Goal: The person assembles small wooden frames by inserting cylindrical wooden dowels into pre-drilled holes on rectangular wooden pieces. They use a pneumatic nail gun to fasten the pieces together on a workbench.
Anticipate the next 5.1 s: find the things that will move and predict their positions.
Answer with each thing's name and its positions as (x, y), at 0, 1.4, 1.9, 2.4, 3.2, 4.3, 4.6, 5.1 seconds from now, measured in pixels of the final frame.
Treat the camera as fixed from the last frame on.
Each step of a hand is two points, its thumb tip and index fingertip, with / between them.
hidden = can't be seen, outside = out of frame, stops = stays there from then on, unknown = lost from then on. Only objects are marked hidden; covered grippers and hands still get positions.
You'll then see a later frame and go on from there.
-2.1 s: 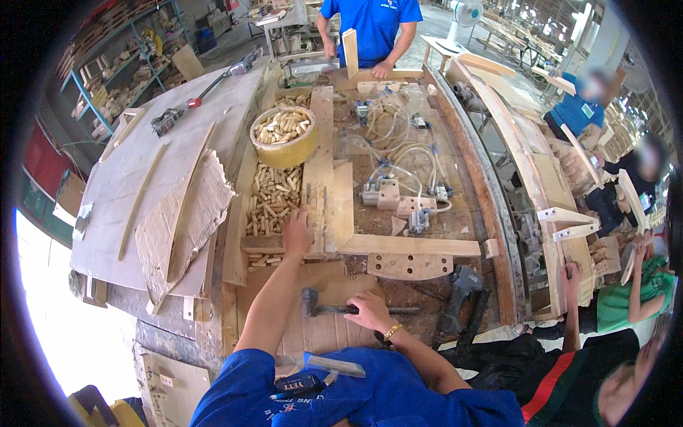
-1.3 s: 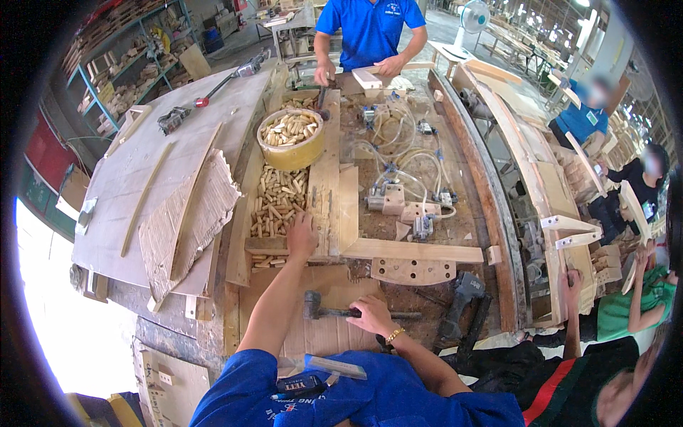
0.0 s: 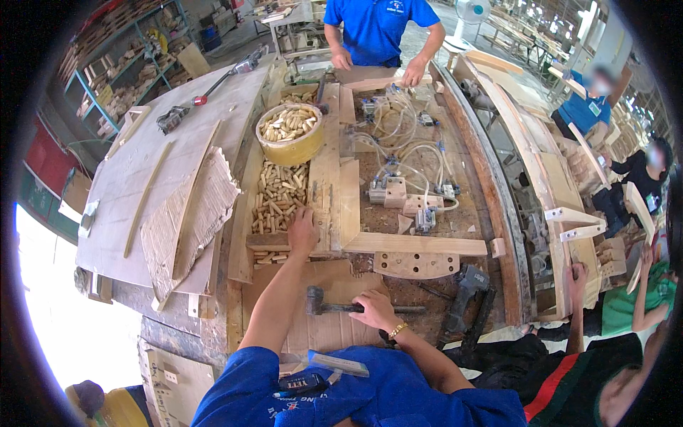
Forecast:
gray pneumatic nail gun: (468, 298) (468, 298) (468, 298) (468, 298) (439, 305) stops
right hand: (350, 314)/(355, 301) (349, 313)/(353, 302) (350, 314)/(353, 303) (441, 291)/(457, 283) (422, 323)/(447, 298) stops

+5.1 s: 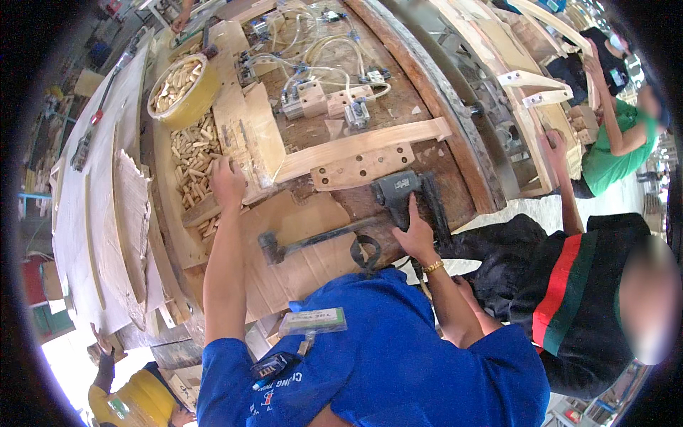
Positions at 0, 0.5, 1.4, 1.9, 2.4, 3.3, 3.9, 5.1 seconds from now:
left hand: (234, 161)/(228, 156) (232, 161)/(225, 157) (236, 161)/(231, 158) (234, 160)/(229, 156) (237, 175)/(231, 169) (296, 160)/(294, 144) (346, 155)/(332, 140) (345, 152)/(334, 139)
right hand: (394, 229)/(416, 192) (393, 228)/(415, 192) (398, 228)/(419, 191) (395, 227)/(417, 190) (400, 239)/(423, 204) (388, 236)/(411, 205) (388, 232)/(410, 196) (387, 231)/(410, 197)

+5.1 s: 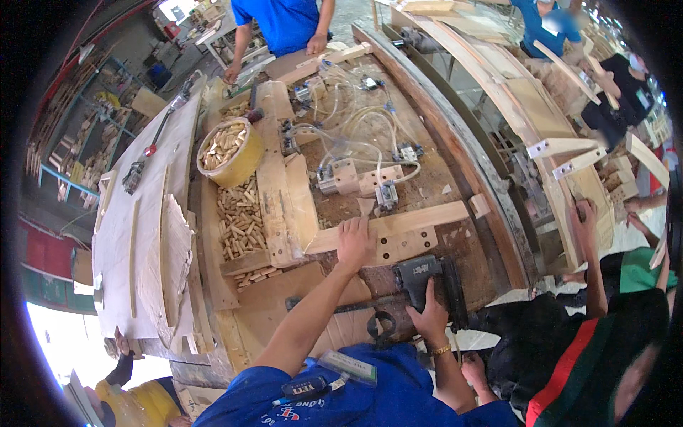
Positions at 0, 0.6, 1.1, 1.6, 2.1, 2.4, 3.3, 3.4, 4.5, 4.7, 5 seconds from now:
black rubber mallet: (344, 307) (344, 307) (344, 307) (344, 307) (344, 307) (344, 307) (339, 308) (330, 312) (307, 313) (304, 318) (297, 321)
gray pneumatic nail gun: (426, 284) (423, 283) (425, 281) (462, 268) (457, 255) (459, 256) (446, 273) (435, 291) (407, 296) (411, 294) (433, 275)
left hand: (375, 230)/(366, 217) (371, 230)/(363, 218) (371, 228)/(362, 216) (371, 230)/(364, 216) (381, 237)/(379, 223) (428, 263)/(431, 244) (330, 317)/(326, 310) (319, 321)/(315, 313) (302, 328)/(298, 320) (299, 328)/(296, 320) (335, 310)/(334, 294)
right hand: (408, 308)/(434, 276) (405, 308)/(431, 277) (406, 308)/(432, 276) (442, 286)/(472, 263) (437, 269)/(468, 252) (436, 267)/(468, 252) (433, 302)/(456, 270) (423, 320)/(442, 283) (404, 318)/(422, 288) (402, 321)/(425, 286) (423, 287)/(428, 292)

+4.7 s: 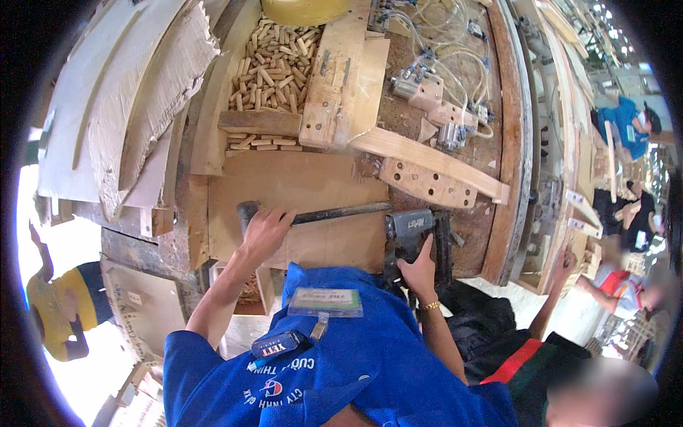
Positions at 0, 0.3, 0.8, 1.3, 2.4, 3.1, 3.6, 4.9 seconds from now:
black rubber mallet: (304, 218) (335, 209) stops
gray pneumatic nail gun: (417, 237) (464, 236) (429, 139) (427, 141) (445, 240) stops
L-shaped wooden frame piece: (411, 153) (411, 153) (411, 153) (411, 153) (411, 153) (411, 153) (396, 155) (387, 147)
left hand: (289, 227)/(290, 215) (349, 223)/(357, 205) (405, 183)/(381, 145) (403, 185)/(380, 151) (397, 198)/(430, 161) (379, 112)/(374, 70) (385, 126)/(371, 119) (394, 124)/(383, 120)
right hand: (400, 261)/(433, 236) (461, 247)/(453, 251) (458, 136)/(419, 157) (455, 134)/(419, 157) (420, 260)/(451, 239) (499, 104)/(502, 104) (473, 166)/(476, 168) (479, 168)/(481, 159)

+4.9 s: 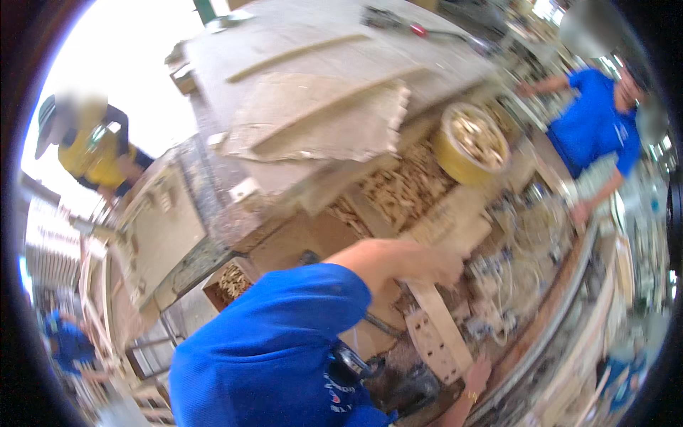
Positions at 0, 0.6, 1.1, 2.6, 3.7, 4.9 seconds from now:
L-shaped wooden frame piece: (427, 299) (436, 307) (421, 200) (323, 114) (366, 217) (388, 265)
left hand: (446, 288)/(442, 279) (458, 292)/(448, 276) (438, 275)/(465, 251) (363, 194)/(383, 172) (371, 217)/(381, 200) (382, 287)/(387, 252)
right hand: (476, 360)/(482, 355) (492, 359)/(489, 360) (491, 291)/(487, 295) (556, 422)/(562, 417) (450, 196)/(453, 189) (443, 286)/(449, 284)

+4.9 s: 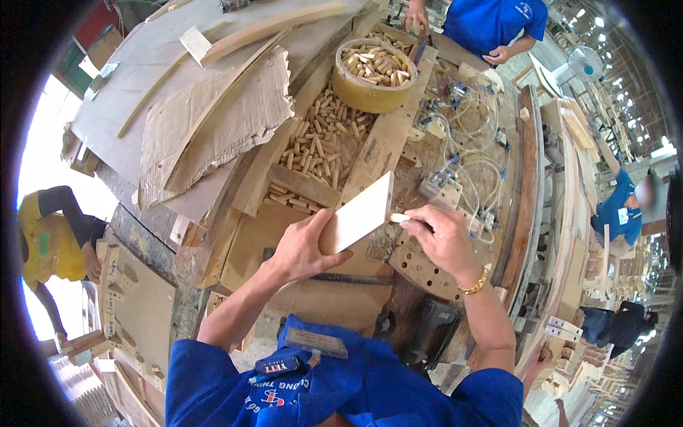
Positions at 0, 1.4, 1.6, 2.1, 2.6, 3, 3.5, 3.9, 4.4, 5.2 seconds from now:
black rubber mallet: (326, 278) (326, 278) (326, 278) (326, 278) (343, 312) (408, 356) (400, 328) (392, 330) (362, 295) (362, 295)
L-shaped wooden frame piece: (344, 226) (333, 282) (331, 301) (236, 273) (320, 283) (325, 278) (320, 277) (321, 275) (329, 170) (349, 97)
small wooden dowel: (400, 218) (391, 283) (391, 302) hidden hidden hidden hidden hidden hidden hidden
small wooden dowel: hidden (407, 288) (398, 302) hidden hidden hidden hidden hidden hidden hidden
left hand: (347, 253)/(334, 217) (329, 321)/(324, 270) (323, 327)/(316, 285) (227, 280)/(248, 259) (370, 301)/(383, 264) (354, 299)/(365, 284) (344, 291)/(344, 275) (340, 289)/(343, 271) (330, 191)/(331, 166) (386, 191)/(385, 174)
right hand: (404, 223)/(409, 217) (424, 299)/(423, 286) (405, 308)/(408, 303) (362, 290)/(370, 276) (364, 331)/(369, 322) (391, 356)/(393, 356) (389, 334)/(392, 333) (372, 333)/(381, 331) (385, 302)/(392, 289) (557, 344)/(565, 341)

